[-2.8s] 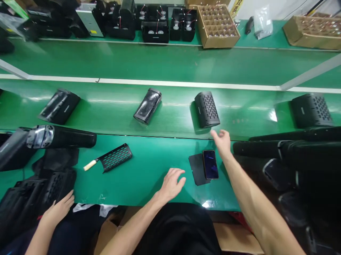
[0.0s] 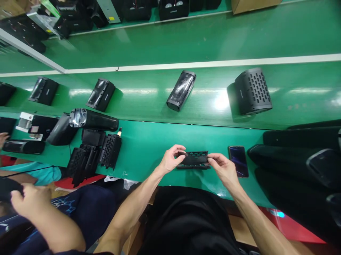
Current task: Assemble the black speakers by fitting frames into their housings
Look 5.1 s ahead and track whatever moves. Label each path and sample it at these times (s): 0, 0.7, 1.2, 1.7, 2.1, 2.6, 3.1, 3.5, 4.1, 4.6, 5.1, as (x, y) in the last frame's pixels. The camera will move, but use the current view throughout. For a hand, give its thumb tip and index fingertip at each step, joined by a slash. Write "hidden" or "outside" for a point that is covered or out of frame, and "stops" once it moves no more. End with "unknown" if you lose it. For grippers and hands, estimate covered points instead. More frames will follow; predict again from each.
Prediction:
black perforated grille frame: (193, 160) (195, 161) (192, 160) (192, 160) (192, 162) (196, 165) (198, 167) (199, 168) (197, 171) (196, 170) (195, 168)
black mesh fabric sheet: (193, 160) (195, 159) (194, 164) (191, 163) (192, 163) (196, 165) (198, 167) (199, 168) (197, 170) (196, 170) (195, 168)
left hand: (186, 158)/(185, 151) (182, 159)/(186, 156) (181, 172)/(186, 168) (178, 158)/(175, 150) (179, 158)/(179, 158) (181, 157)/(179, 157) (181, 157)/(178, 159) (181, 160)/(180, 159) (179, 163)/(178, 159) (178, 162)/(178, 158) (177, 160)/(177, 158)
right hand: (207, 159)/(208, 157) (211, 161)/(209, 159) (207, 173)/(204, 173) (202, 157)/(209, 150) (204, 157)/(208, 155) (209, 161)/(214, 161) (213, 161)/(217, 162) (213, 162)/(217, 163) (215, 166)/(214, 161) (213, 164)/(213, 162) (211, 163)/(214, 161)

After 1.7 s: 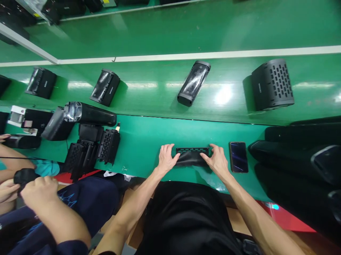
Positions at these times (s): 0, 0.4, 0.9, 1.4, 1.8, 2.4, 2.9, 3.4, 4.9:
black perforated grille frame: (192, 155) (192, 157) (197, 161) (199, 163) (199, 164) (198, 167) (196, 165) (196, 164) (193, 167)
black mesh fabric sheet: (191, 159) (192, 158) (197, 161) (199, 163) (199, 164) (198, 166) (196, 165) (196, 164) (198, 162)
left hand: (178, 154)/(176, 146) (180, 154)/(179, 153) (182, 153)/(179, 153) (182, 153)/(179, 155) (181, 155)/(180, 154) (179, 159)/(179, 154) (179, 158)/(178, 153) (177, 156)/(178, 154) (179, 155)/(186, 155)
right hand: (203, 152)/(209, 145) (204, 153)/(208, 151) (210, 157)/(215, 157) (214, 157)/(218, 158) (214, 158)/(218, 159) (216, 162)/(215, 157) (214, 160)/(214, 158) (212, 159)/(214, 156) (208, 162)/(206, 162)

